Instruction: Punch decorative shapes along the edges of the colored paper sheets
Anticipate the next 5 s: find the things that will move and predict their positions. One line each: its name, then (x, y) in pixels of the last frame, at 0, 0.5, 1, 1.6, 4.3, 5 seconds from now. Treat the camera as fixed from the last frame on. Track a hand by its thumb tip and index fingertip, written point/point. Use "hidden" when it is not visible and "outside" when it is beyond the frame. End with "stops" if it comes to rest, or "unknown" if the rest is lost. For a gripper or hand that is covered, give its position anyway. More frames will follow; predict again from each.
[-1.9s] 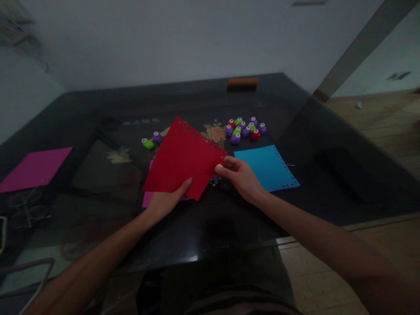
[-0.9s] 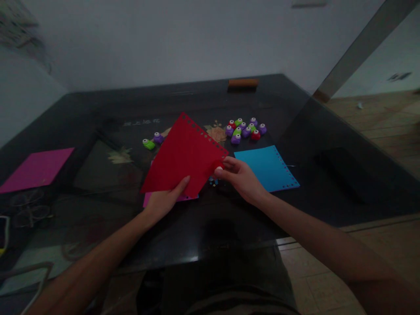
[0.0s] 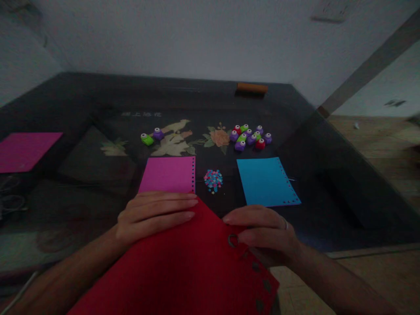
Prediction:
red craft punch: (232, 242) (234, 259) (235, 267) (236, 268) (237, 270) (233, 265)
left hand: (174, 227)/(198, 215) (173, 232)/(195, 219) (175, 232)/(195, 223) (175, 233)/(195, 226) stops
right hand: (243, 250)/(238, 236) (247, 264)/(239, 269) (242, 269)/(233, 272) (243, 276)/(239, 280) (248, 274)/(241, 281) (242, 264)/(234, 270)

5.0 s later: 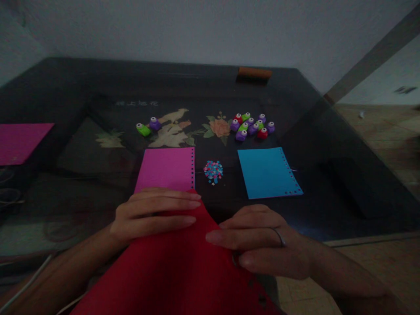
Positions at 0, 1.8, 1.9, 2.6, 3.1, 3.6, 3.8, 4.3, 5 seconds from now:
red craft punch: (236, 259) (240, 259) (240, 259) (243, 261) (245, 255) (246, 254) (245, 255) (246, 262) hidden
right hand: (245, 260)/(236, 264) (245, 265)/(247, 271) unknown

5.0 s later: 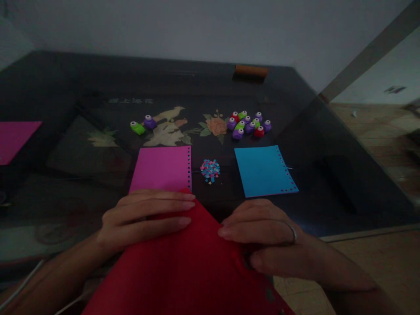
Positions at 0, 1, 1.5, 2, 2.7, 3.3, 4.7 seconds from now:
red paper sheet: (182, 271) (136, 213) (168, 141) (174, 145) (168, 141) (191, 218) (199, 225)
red craft punch: hidden (237, 178) (248, 150) (279, 108) (263, 116) stops

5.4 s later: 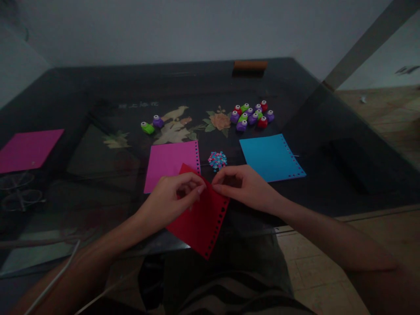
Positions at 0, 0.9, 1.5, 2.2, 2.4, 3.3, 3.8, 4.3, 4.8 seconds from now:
red paper sheet: (197, 214) (192, 215) (193, 216) (193, 215) (193, 216) (194, 218) (195, 210) (197, 219) (203, 227)
left hand: (203, 187)/(205, 191) (205, 192)/(204, 194) (201, 189)/(204, 193) (201, 191)/(205, 192) (202, 191)/(205, 192) (204, 191)/(206, 193) (206, 185)/(207, 186) (207, 167)/(209, 166) (218, 157)/(219, 157)
right hand: (213, 188)/(213, 191) (211, 191)/(208, 194) (212, 190)/(209, 193) (213, 191)/(210, 195) (212, 190)/(210, 194) (213, 191)/(215, 194) (213, 186)/(215, 190) (222, 194)/(221, 198) (226, 199)/(226, 202)

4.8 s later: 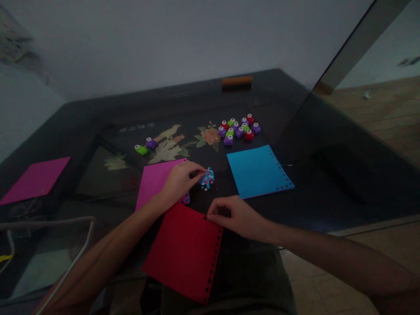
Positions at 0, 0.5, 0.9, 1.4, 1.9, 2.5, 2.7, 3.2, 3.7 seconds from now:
red paper sheet: (184, 249) (184, 246) (190, 227) (196, 203) (201, 205) (191, 185) (188, 203) (205, 182) (202, 184)
left hand: (205, 174)/(206, 173) (198, 172)/(201, 169) (182, 177)/(186, 174) (178, 187)/(177, 184) (182, 193)/(177, 197) (153, 181)/(156, 182) (156, 191)/(164, 186) (171, 174)/(173, 160) (180, 180)/(179, 192)
right hand: (209, 218)/(209, 222) (209, 216)/(209, 219) (212, 202)/(214, 205) (223, 176)/(222, 181) (220, 179)/(226, 185) (238, 156)/(225, 173) (228, 167)/(219, 169) (233, 169)/(236, 152) (226, 174)/(227, 169)

